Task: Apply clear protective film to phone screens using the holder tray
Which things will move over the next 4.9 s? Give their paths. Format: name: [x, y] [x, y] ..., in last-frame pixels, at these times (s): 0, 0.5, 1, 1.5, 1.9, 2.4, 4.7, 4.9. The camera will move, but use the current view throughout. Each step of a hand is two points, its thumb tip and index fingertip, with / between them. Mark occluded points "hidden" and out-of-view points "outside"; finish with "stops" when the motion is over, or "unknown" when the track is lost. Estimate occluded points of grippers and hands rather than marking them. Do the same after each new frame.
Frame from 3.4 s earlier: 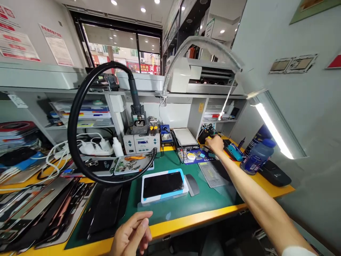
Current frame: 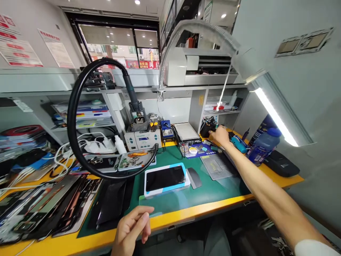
clear protective film: [164, 203] [171, 193] [166, 179] [164, 175] stops
left hand: [147, 213]/[153, 213] [154, 191]/[157, 188] [140, 195]/[145, 183] [139, 197]/[145, 181] [139, 199]/[147, 182] [140, 200]/[148, 183] [145, 196]/[150, 185] [142, 196]/[149, 187]
right hand: [207, 128]/[211, 127] [188, 178]/[192, 187] [180, 168]/[184, 174] [177, 168]/[183, 174] [182, 171]/[187, 175] [181, 171]/[186, 176] [134, 220]/[142, 179] [139, 216]/[146, 178]

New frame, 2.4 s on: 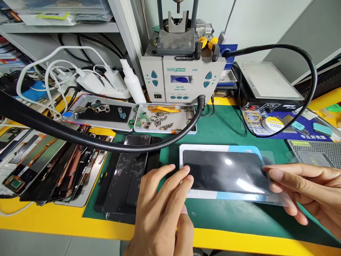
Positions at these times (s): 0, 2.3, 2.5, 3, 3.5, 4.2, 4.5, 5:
clear protective film: [232, 175] [234, 174] [232, 171] [227, 168] [223, 171] [224, 173] [220, 173] [218, 173]
left hand: [175, 205]/[193, 178] [190, 211]/[199, 189] [180, 202]/[195, 188] [178, 196]/[193, 187] [179, 194]/[197, 181] [181, 194]/[200, 183] stops
right hand: [272, 175]/[266, 176] [167, 255]/[185, 177] [176, 246]/[191, 174] outside/[202, 175] [208, 252]/[217, 175] [241, 211]/[251, 165] [229, 236]/[240, 170] [230, 215]/[232, 162]

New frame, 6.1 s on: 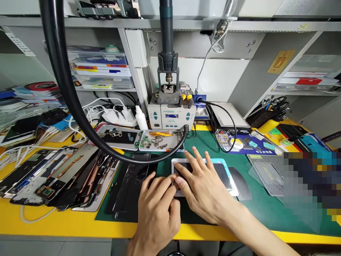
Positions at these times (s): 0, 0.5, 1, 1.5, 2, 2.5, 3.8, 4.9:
clear protective film: [216, 174] [196, 176] [199, 178] [200, 179] [202, 180] [206, 179] [204, 178] [198, 178]
gray and black squeegee card: [241, 184] [241, 184] [241, 184] [241, 184] [241, 184] [241, 184] [239, 181] [213, 178]
left hand: [171, 193]/[183, 185] [171, 195]/[184, 184] [179, 177]/[188, 175] [177, 184]/[187, 175] [177, 182]/[187, 175] [177, 181]/[186, 174] [185, 187]/[186, 175] [185, 187]/[187, 176]
right hand: [178, 180]/[174, 164] [195, 200]/[187, 184] [197, 198]/[189, 185] [193, 204]/[181, 192] [205, 211]/[197, 194] [220, 216]/[214, 200] [237, 181]/[242, 178] [227, 182]/[212, 177]

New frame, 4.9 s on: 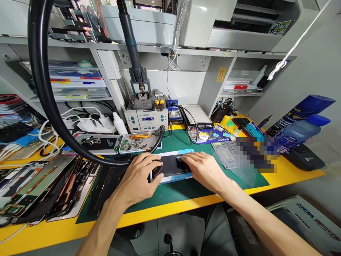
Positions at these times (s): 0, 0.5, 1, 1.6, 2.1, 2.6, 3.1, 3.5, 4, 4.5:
clear protective film: [172, 166] [167, 169] [166, 165] [161, 165] [176, 166] [177, 166] [178, 171] hidden hidden hidden
black phone screen with copper back: [172, 166] [172, 166] [172, 166] [172, 166] [172, 166] [175, 167] [176, 175] [41, 227] [54, 226] [93, 198]
gray and black squeegee card: [182, 163] [173, 167] [173, 166] [159, 161] [211, 158] [212, 159] [213, 161] stops
left hand: [161, 174]/[163, 166] [160, 176]/[163, 166] [176, 193]/[179, 181] [177, 195]/[179, 179] [175, 193]/[179, 178] [175, 195]/[179, 178] [173, 202]/[176, 188] unknown
right hand: [193, 164]/[182, 163] [184, 166]/[177, 170] [185, 165]/[179, 170] [166, 161]/[161, 164] [211, 153]/[211, 148] [199, 156]/[195, 156] [187, 161]/[196, 158] outside [75, 210]/[76, 212] [109, 188]/[107, 190]

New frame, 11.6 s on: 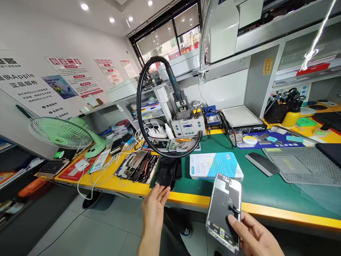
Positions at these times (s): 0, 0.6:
left hand: [160, 186]/[160, 186] [157, 171]/[156, 177]

